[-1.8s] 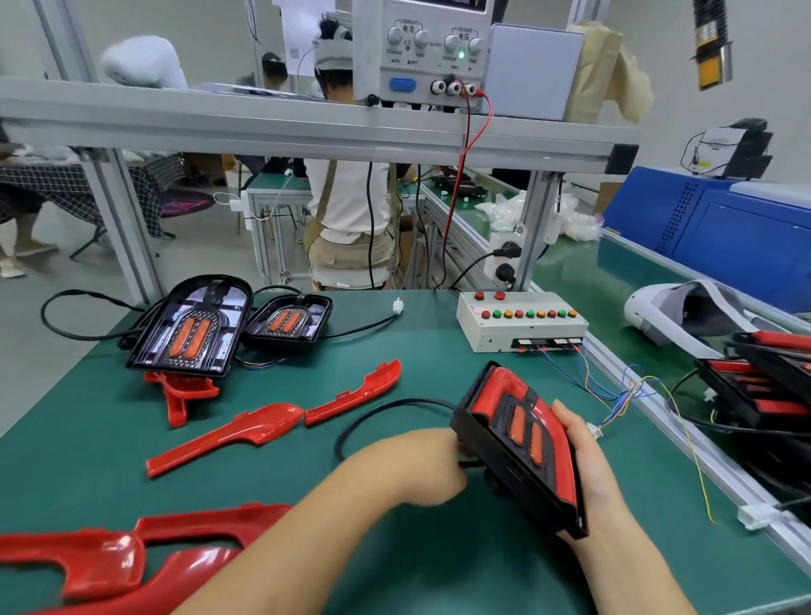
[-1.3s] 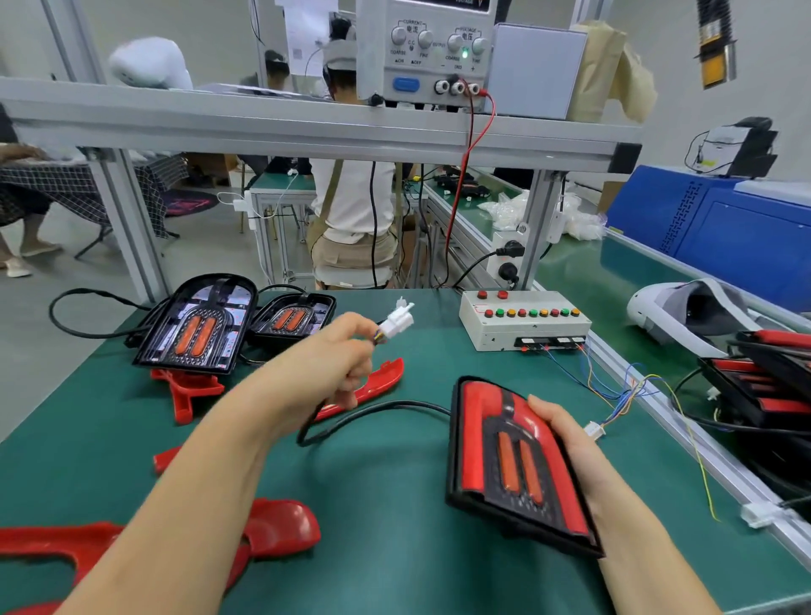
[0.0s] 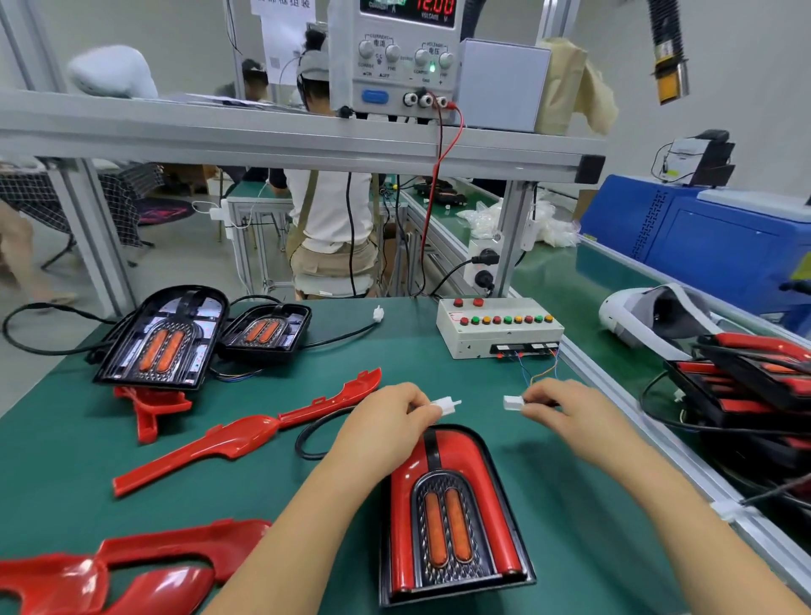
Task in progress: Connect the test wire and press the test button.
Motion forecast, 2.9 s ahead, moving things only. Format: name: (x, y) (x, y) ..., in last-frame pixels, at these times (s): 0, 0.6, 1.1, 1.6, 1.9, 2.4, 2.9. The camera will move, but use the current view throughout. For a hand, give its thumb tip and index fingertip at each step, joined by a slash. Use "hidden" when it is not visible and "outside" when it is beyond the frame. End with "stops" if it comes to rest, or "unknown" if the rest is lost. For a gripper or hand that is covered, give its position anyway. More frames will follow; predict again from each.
test wire with white connector: (513, 403) (499, 393) (498, 395) (499, 398) (512, 405) (514, 417) (517, 430)
left hand: (437, 402)/(430, 414) (471, 390)/(471, 400) (485, 389)/(476, 396) (494, 394)/(468, 414) (476, 388)/(451, 384) (423, 504)/(395, 513) (422, 503)/(400, 520)
right hand: (520, 409)/(522, 413) (509, 398)/(501, 385) (506, 400)/(502, 388) (507, 402)/(503, 392) (520, 405)/(512, 397) (518, 414)/(508, 396) (515, 421)/(503, 403)

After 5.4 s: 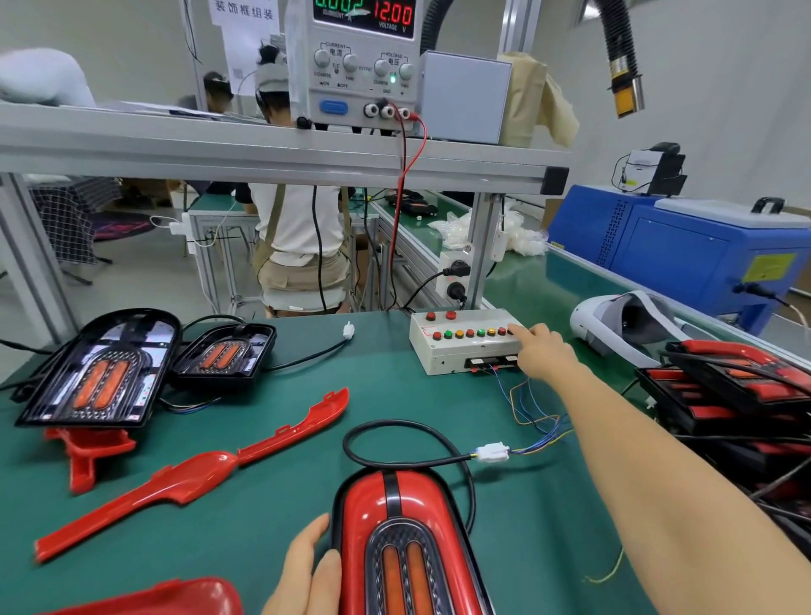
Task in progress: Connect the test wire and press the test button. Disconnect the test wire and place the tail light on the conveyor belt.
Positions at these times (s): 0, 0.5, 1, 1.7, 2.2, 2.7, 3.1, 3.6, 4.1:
tail light with red housing: hidden hidden (405, 569) (405, 569) (405, 569) (405, 569) (405, 569) (402, 580) (391, 493)
test wire with white connector: (497, 453) (497, 453) (498, 454) (492, 442) (487, 438) (518, 447) stops

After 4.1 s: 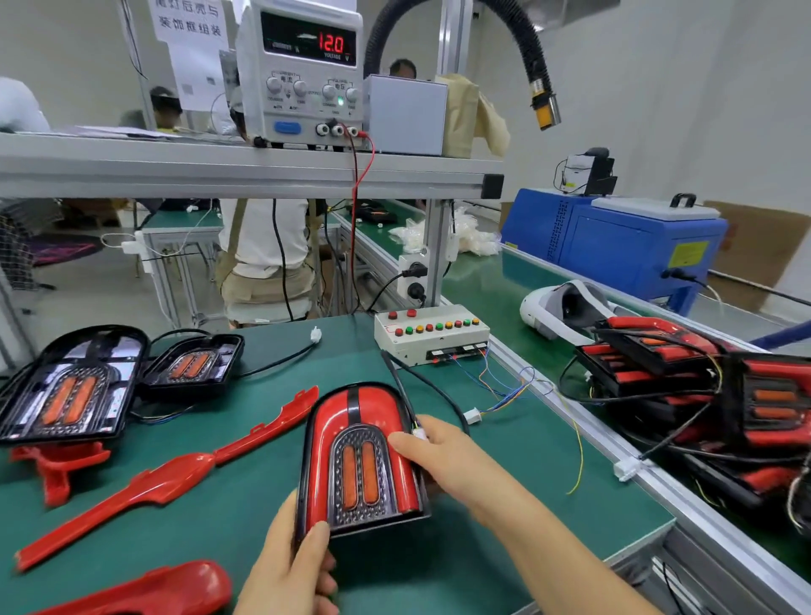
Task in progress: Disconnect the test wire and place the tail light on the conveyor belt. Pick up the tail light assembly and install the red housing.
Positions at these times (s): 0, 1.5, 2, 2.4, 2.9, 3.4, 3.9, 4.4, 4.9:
tail light with red housing: (361, 463) (652, 275) (662, 307) (669, 309) (660, 304) (640, 301) (590, 299) stops
left hand: (325, 520)/(324, 476) (418, 437)/(426, 431) (413, 436)/(423, 428) (416, 437)/(424, 428) (414, 439)/(424, 429) (413, 437)/(421, 431) (320, 407)/(332, 402) (26, 361)/outside outside
right hand: (383, 434)/(384, 431) (670, 278)/(670, 285) (697, 301)/(708, 311) (714, 294)/(730, 296) (663, 319)/(665, 296) (645, 309)/(655, 285) (378, 367)/(376, 361) (234, 416)/(236, 417) (261, 406)/(257, 406)

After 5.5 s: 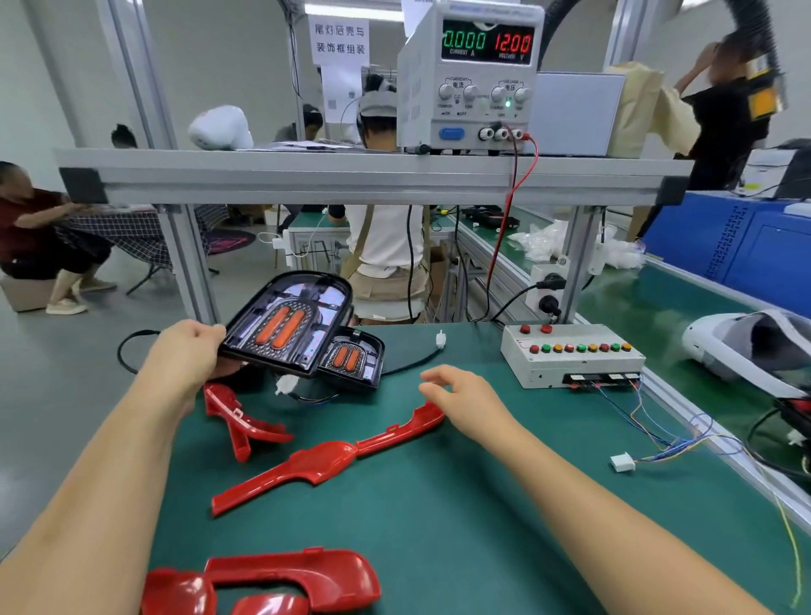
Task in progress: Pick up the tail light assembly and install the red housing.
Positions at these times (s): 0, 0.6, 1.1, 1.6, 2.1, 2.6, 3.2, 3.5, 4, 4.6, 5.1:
black tail light assembly: (289, 323) (294, 294) (242, 254) (412, 376) (471, 480) (463, 507) (457, 522) (451, 525) (451, 517) (444, 474) (442, 460)
curved red housing piece: (291, 469) (291, 469) (291, 469) (291, 469) (291, 469) (291, 469) (287, 472) (294, 466) (362, 409) (380, 397) (450, 462)
left hand: (220, 328)/(234, 347) (231, 316)/(242, 327) (187, 297)/(207, 301) (336, 342)/(340, 353) (407, 415)/(409, 425) (403, 445)/(402, 454) (313, 477)/(300, 447) (309, 471)/(307, 448) (380, 407)/(382, 418) (400, 399)/(396, 408) (486, 461)/(476, 418)
right hand: (421, 383)/(416, 378) (366, 371)/(355, 358) (381, 315)/(371, 303) (509, 456)/(505, 390) outside/(492, 578) (513, 457)/(518, 476) (500, 469)/(500, 497) (507, 476)/(490, 492) (515, 473)/(490, 481) (506, 428)/(481, 438) (509, 427)/(467, 443)

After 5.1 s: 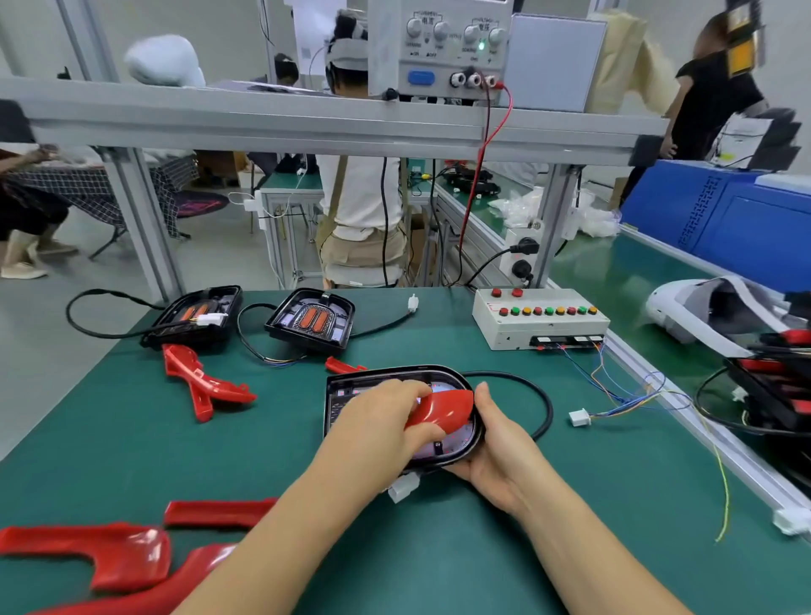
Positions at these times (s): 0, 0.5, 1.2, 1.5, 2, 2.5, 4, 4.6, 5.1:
black tail light assembly: (403, 416) (401, 416) (399, 419) (404, 411) (411, 396) (416, 389) (422, 435) (420, 438) (416, 439)
curved red housing piece: (412, 418) (416, 437) (411, 440) (414, 434) (423, 425) (427, 419) (436, 462) stops
curved red housing piece: (214, 385) (214, 385) (214, 385) (214, 385) (214, 385) (214, 385) (216, 388) (279, 323) (348, 342)
left hand: (446, 416)/(438, 375) (447, 427)/(434, 399) (440, 467)/(425, 419) (382, 403)/(353, 371) (396, 411)/(380, 397) (383, 420)/(389, 401) (221, 395)/(231, 367) (287, 332)/(295, 292) (360, 342)/(363, 339)
right hand: (472, 385)/(431, 401) (475, 387)/(430, 404) (450, 397)/(434, 388) (456, 392)/(438, 386) (469, 377)/(451, 369) (478, 371)/(457, 363) (483, 379)/(457, 405) stops

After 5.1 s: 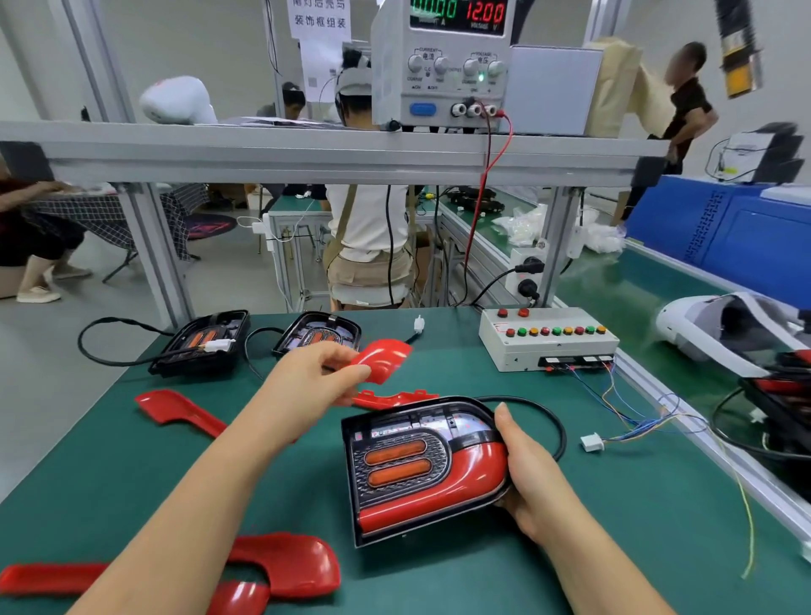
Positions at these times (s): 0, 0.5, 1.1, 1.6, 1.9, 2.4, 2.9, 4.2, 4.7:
black tail light assembly: (424, 467) (422, 481) (420, 480) (420, 480) (419, 482) (421, 485) (423, 486) (439, 483) (414, 491)
curved red housing piece: (444, 496) (441, 508) (441, 506) (439, 507) (439, 508) (442, 511) (444, 512) (482, 489) (457, 489)
curved red housing piece: (355, 370) (416, 423) (418, 423) (415, 423) (412, 427) (410, 431) (414, 430) (411, 454) (378, 474)
left hand: (367, 369)/(370, 366) (448, 405)/(444, 392) (437, 412)/(444, 388) (432, 412)/(442, 386) (435, 418)/(439, 392) (417, 404)/(432, 390) (412, 411)/(435, 380) (408, 397)/(418, 389) (391, 404)/(383, 423)
right hand: (496, 403)/(464, 429) (496, 402)/(458, 432) (479, 408)/(457, 422) (483, 413)/(457, 426) (466, 414)/(454, 429) (466, 418)/(457, 431) (471, 413)/(459, 428) (492, 394)/(461, 413) (469, 389)/(461, 380)

